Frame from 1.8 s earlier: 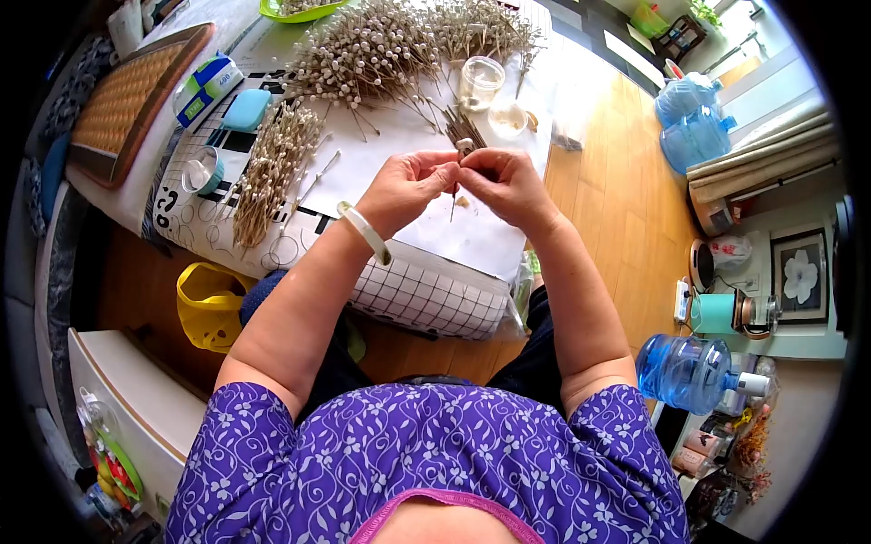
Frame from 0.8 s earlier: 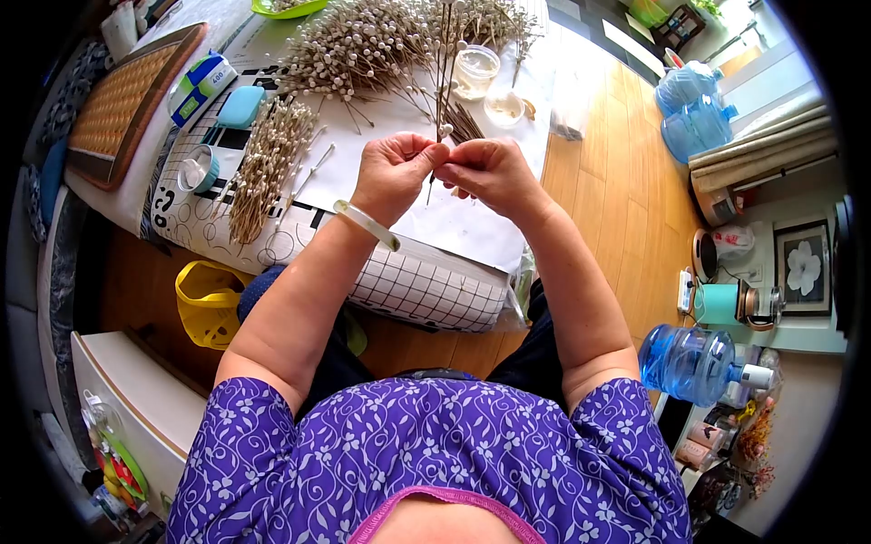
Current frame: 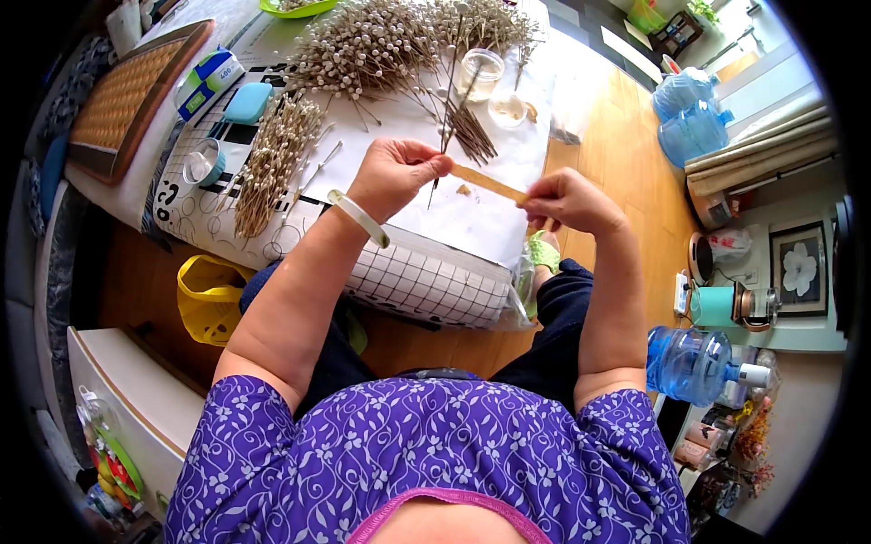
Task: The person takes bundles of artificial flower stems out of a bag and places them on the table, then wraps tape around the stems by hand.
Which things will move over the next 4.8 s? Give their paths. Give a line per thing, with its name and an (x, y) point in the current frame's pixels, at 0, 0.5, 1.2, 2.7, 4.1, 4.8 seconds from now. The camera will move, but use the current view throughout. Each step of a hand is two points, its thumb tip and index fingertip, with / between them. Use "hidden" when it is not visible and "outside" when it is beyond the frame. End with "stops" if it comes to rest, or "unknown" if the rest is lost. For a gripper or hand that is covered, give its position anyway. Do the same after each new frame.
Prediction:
artificial willow branch with white buds: (448, 112) (460, 127) (451, 113) (451, 122) (446, 122) (459, 117)
tan floral tape strip: (487, 184) (462, 179) hidden hidden hidden hidden
left hand: (445, 160)/(448, 160) (455, 171)/(455, 173) (454, 168)/(452, 169) (463, 157)/(464, 159) (455, 162)/(456, 167) (457, 168)/(463, 170)
right hand: (526, 210)/(524, 210) (458, 188)/(461, 191) (450, 183)/(452, 187) (454, 176)/(456, 186) (451, 185)/(451, 192) (455, 184)/(454, 190)

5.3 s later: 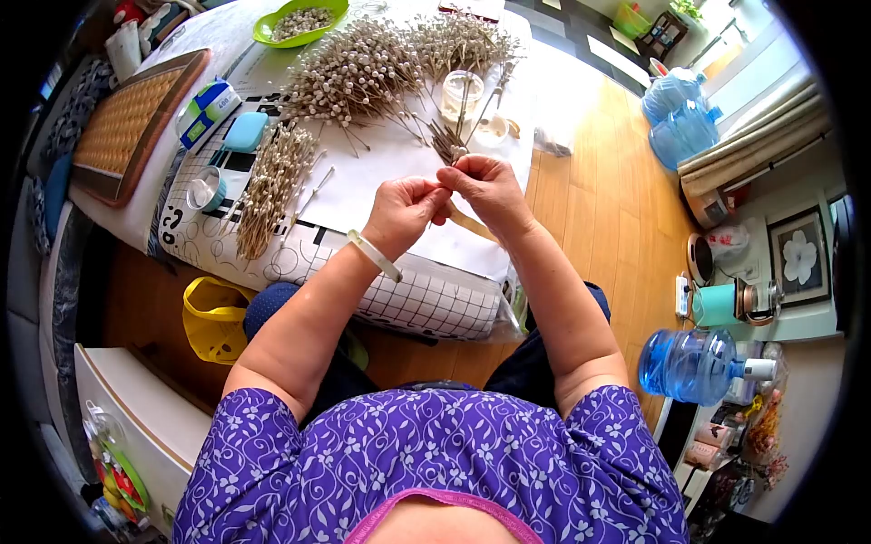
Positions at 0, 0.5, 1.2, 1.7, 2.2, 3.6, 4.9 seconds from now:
artificial willow branch with white buds: (460, 131) (460, 122) (461, 108) (499, 144) (491, 146) (554, 238) (446, 139)
tan floral tape strip: (471, 224) (472, 222) (447, 226) hidden hidden hidden (472, 254)
single stem with white buds: (312, 196) (312, 196) (312, 196) (312, 196) (304, 204) (408, 194) (475, 136)
single stem with white buds: hidden hidden (384, 123) (366, 169) (352, 230) (352, 230) hidden
left hand: (446, 191)/(451, 197) (440, 190)/(447, 200) (436, 200)/(443, 202) (450, 238)/(457, 241) (443, 243)/(447, 246) (473, 302)/(476, 303) (441, 197)/(449, 203)
right hand: (445, 172)/(447, 182) (440, 167)/(438, 177) (386, 102)/(397, 99) (393, 178)/(401, 185) (307, 189)/(303, 187) (393, 168)/(387, 165) (456, 171)/(456, 182)

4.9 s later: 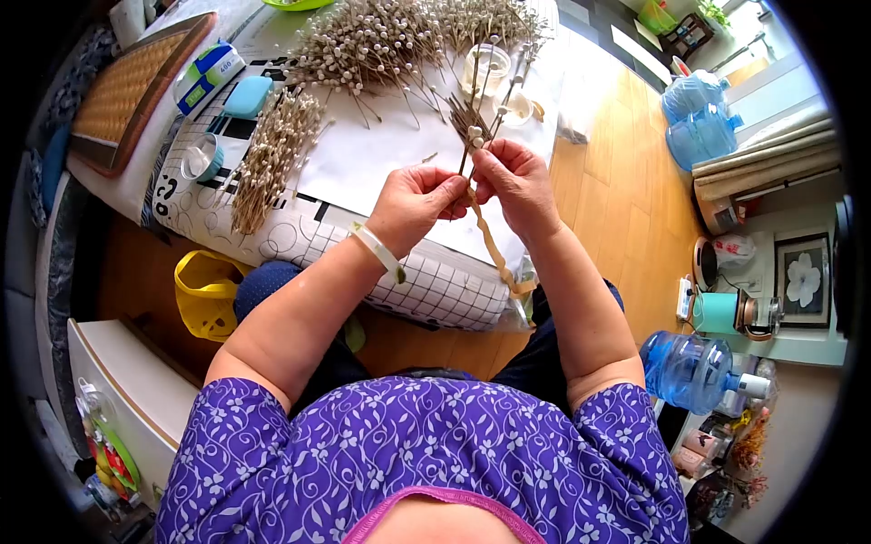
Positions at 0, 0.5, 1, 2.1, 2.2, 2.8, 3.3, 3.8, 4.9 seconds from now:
artificial willow branch with white buds: (471, 116) (469, 106) (456, 108) (467, 96) (467, 96) (480, 107) (501, 118) (503, 132) (342, 44)
tan floral tape strip: (490, 245) (485, 240) (488, 235) (490, 238) (491, 239) (492, 244) (493, 246) (466, 255) hidden
single stem with white buds: (501, 116) (502, 102) (526, 118) (515, 111) (512, 102) (521, 111) (533, 112) hidden hidden
left hand: (460, 180)/(468, 186) (459, 178)/(464, 182) (457, 170)/(462, 175) (456, 174)/(459, 176) (457, 178)/(461, 178) (457, 182)/(461, 182) (464, 192)/(465, 191) (467, 216)/(474, 214) (364, 167)/(368, 172)
right hand: (480, 152)/(479, 164) (483, 141)/(475, 151) (502, 136)/(490, 141) (477, 148)/(470, 161) (475, 150)/(470, 164) (512, 125)/(491, 134) (531, 115)/(521, 134) (549, 107)/(471, 126) (232, 177)/(228, 175)

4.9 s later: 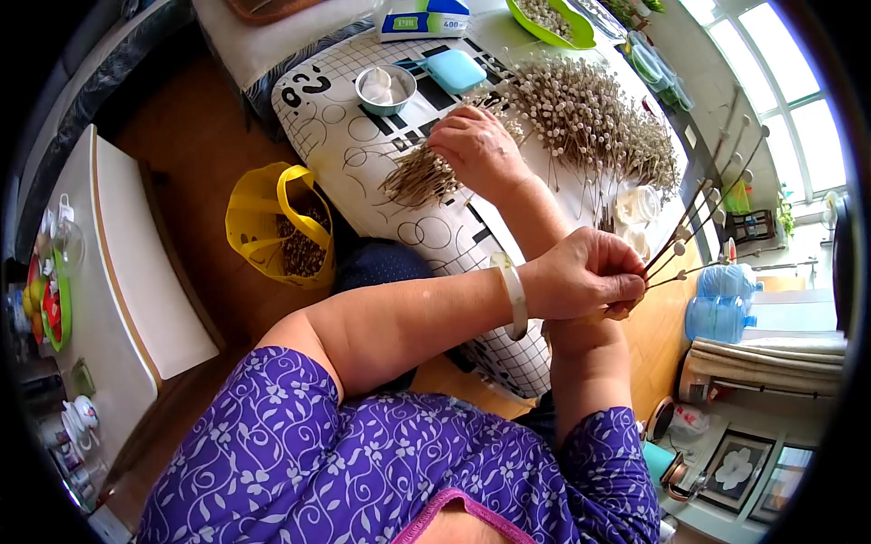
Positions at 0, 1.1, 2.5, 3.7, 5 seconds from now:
artificial willow branch with white buds: (691, 211) (657, 234) (648, 258) (657, 258) (647, 211)
tan floral tape strip: hidden (587, 338) (575, 333) (577, 330) (582, 316)
left hand: (643, 288)/(640, 291) (628, 270)/(633, 276) (614, 294)/(610, 300) (614, 297)/(612, 299) (613, 254)/(611, 256)
right hand: (439, 146)/(434, 140) (597, 331)/(595, 323) (648, 292)/(644, 289) (643, 286)/(636, 284) (631, 268)/(628, 263)

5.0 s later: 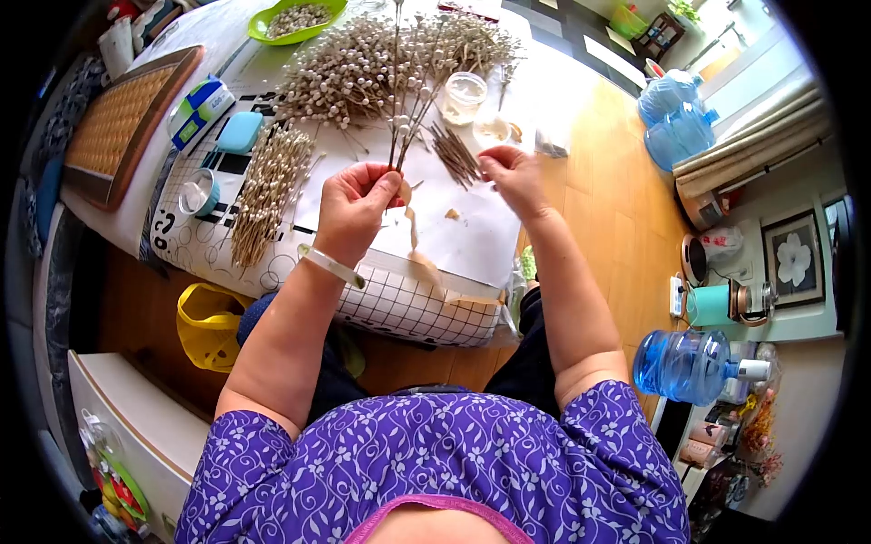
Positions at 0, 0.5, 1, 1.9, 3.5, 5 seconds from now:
artificial willow branch with white buds: (401, 109) (399, 104) (398, 102) (398, 99) (399, 92) (394, 91)
tan floral tape strip: (416, 252) (406, 253) (403, 253) (397, 252) stops
thin brown stick: hidden (451, 157) (485, 132) hidden (473, 86) (471, 86)
right hand: (475, 161)/(472, 158) (457, 161)/(464, 159) (488, 132)/(488, 134) (470, 146)/(475, 150) (487, 80)/(489, 82) (492, 80)/(487, 81)

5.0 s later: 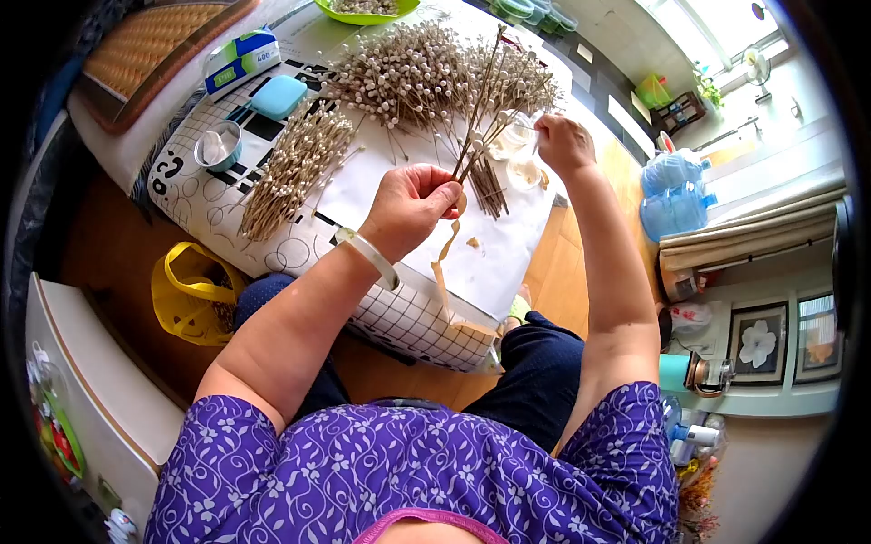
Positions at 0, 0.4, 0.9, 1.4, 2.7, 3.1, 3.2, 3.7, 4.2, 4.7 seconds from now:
right hand: (545, 129)/(540, 127) (551, 118)/(547, 117) (558, 157)/(554, 149) (553, 138)/(545, 134) (546, 134)/(545, 136) (531, 121)/(530, 121) (548, 117)/(545, 116) (539, 125)/(535, 125) (558, 123)/(560, 123) (552, 138)/(552, 139)

